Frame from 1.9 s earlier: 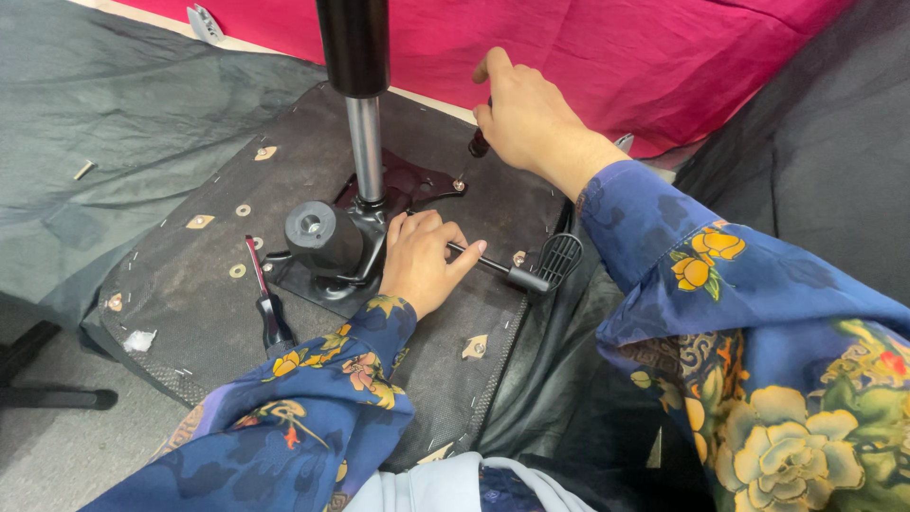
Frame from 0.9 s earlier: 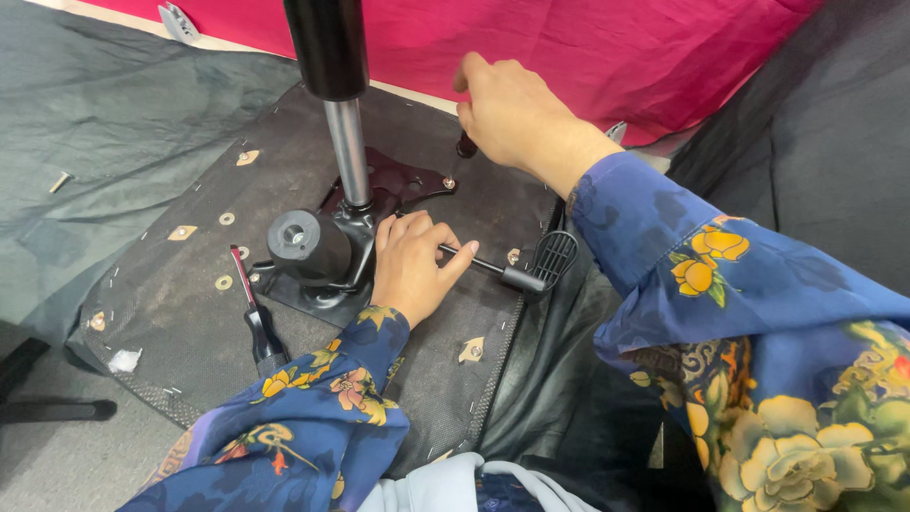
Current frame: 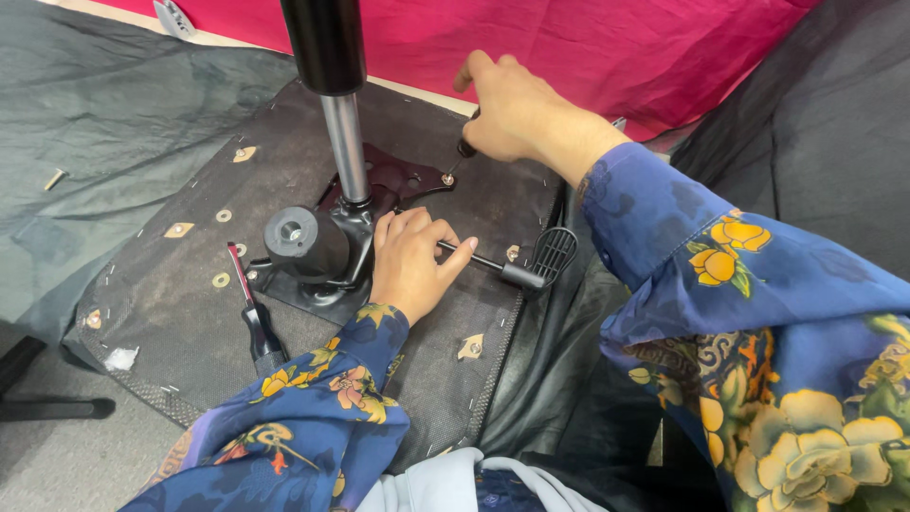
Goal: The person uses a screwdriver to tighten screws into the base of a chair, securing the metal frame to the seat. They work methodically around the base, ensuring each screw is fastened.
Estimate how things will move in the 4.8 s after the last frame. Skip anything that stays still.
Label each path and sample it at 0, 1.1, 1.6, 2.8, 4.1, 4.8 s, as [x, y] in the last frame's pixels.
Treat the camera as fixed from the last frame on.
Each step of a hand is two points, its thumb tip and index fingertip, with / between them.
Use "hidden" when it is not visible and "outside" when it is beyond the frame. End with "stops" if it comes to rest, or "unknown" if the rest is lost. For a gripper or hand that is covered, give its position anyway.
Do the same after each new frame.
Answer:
right hand: [472, 128]/[470, 80] [470, 98]/[476, 75] [477, 99]/[483, 77] [473, 111]/[472, 71] [486, 127]/[490, 82] [471, 114]/[465, 72]

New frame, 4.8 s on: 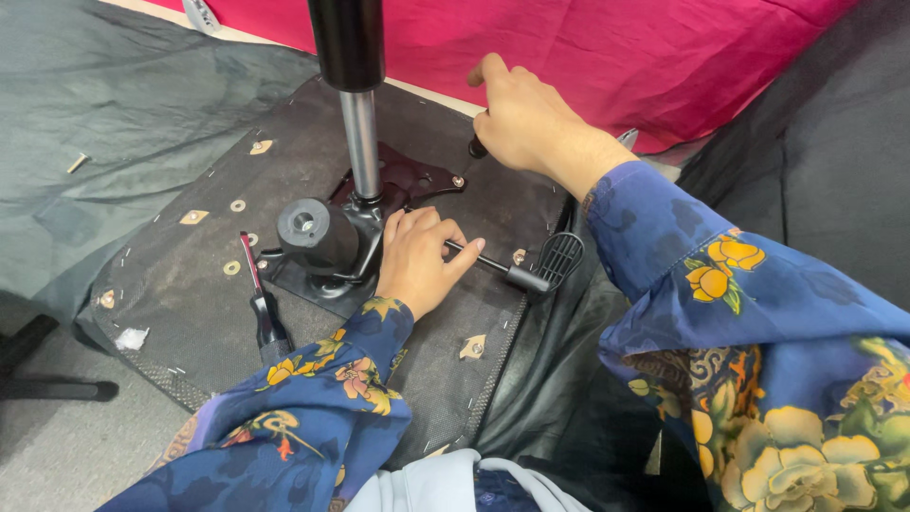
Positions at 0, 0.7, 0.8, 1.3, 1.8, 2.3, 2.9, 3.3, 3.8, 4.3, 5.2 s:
red and black screwdriver: [478, 145] [487, 148] [488, 149] [488, 149] [476, 153] [500, 157] [552, 179] [536, 171] [528, 181] stops
left hand: [480, 246]/[458, 250] [480, 247]/[459, 250] [480, 246]/[458, 251] [480, 247]/[458, 252] [479, 247]/[458, 252] [477, 237]/[457, 235] [459, 181]/[452, 180] [459, 182]/[451, 178] [460, 184]/[445, 181] [458, 183]/[454, 179] [458, 181]/[455, 178]
right hand: [486, 114]/[482, 73] [493, 111]/[497, 97] [493, 123]/[501, 89] [498, 128]/[500, 83] [474, 135]/[484, 89] [508, 134]/[520, 147] [561, 182]/[543, 187] [539, 195]/[556, 172] [541, 200]/[555, 175] stops

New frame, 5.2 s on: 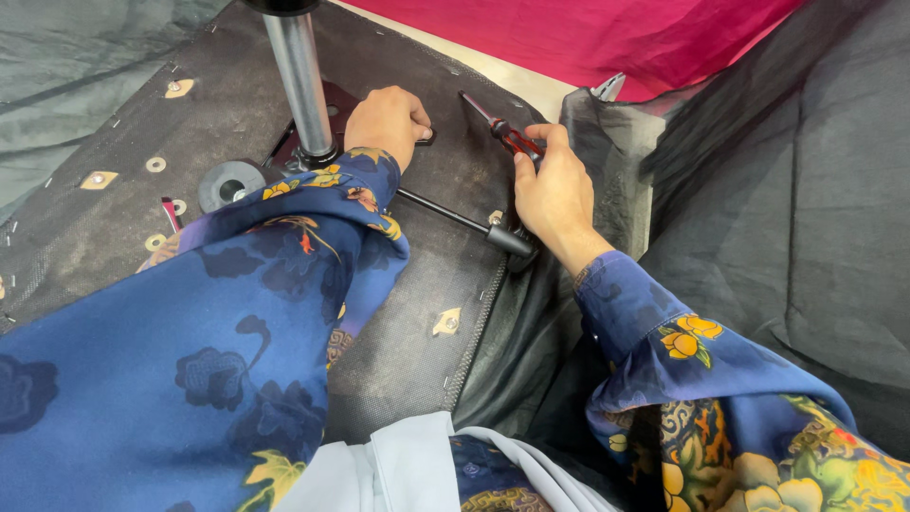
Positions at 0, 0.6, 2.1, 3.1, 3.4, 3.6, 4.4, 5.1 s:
red and black screwdriver: [508, 134] [507, 135] [503, 137] [508, 124] [552, 100] [472, 162] [393, 322] [422, 371]
office chair seat with metal base: [296, 202] [296, 202] [296, 202] [296, 202] [296, 202] [296, 202] [296, 202] [294, 270]
left hand: [427, 132]/[424, 128] [431, 135]/[413, 131] [431, 131]/[417, 128] [483, 196]/[445, 139] [418, 325]/[385, 257] [397, 371]/[365, 302] [294, 410]/[294, 377] [382, 468]/[349, 403]
right hand: [522, 156]/[537, 133] [520, 156]/[536, 135] [516, 159]/[532, 134] [526, 145]/[540, 117] [562, 135]/[580, 111] [467, 209]/[466, 186] [387, 361]/[393, 335] [418, 413]/[431, 366]

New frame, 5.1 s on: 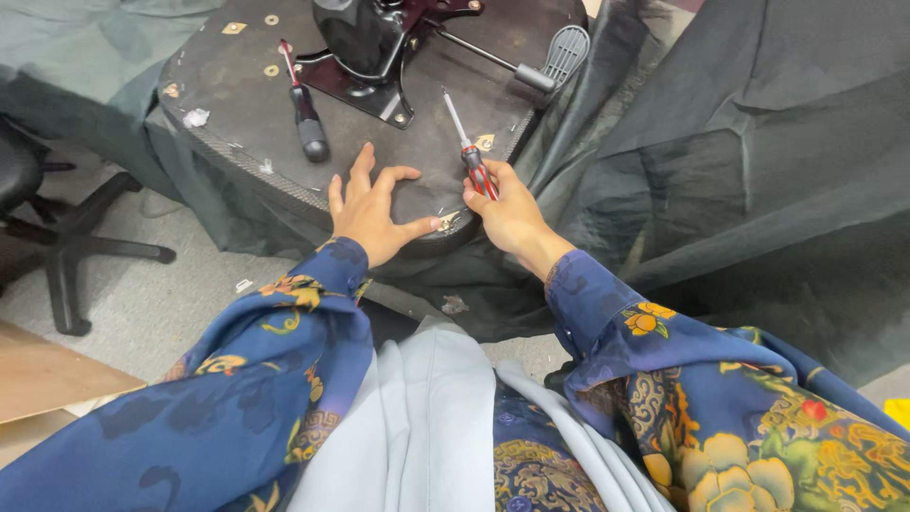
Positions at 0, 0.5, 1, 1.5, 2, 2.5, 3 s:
red and black screwdriver: [473, 161] [458, 151] [458, 85] [416, 20] [420, 26] [433, 52] [456, 66]
office chair seat with metal base: [381, 50] [362, 41] [372, 4] outside outside stops
left hand: [437, 227]/[413, 176] [390, 204]/[377, 154] [272, 93]/[278, 57] [286, 18]/outside [322, 34]/outside [288, 46]/outside [254, 26]/outside
right hand: [468, 193]/[479, 166] [452, 181]/[471, 158] [445, 122]/[477, 84] [402, 77]/[445, 32] [399, 77]/[443, 36] [408, 101]/[453, 65] [441, 108]/[505, 80]

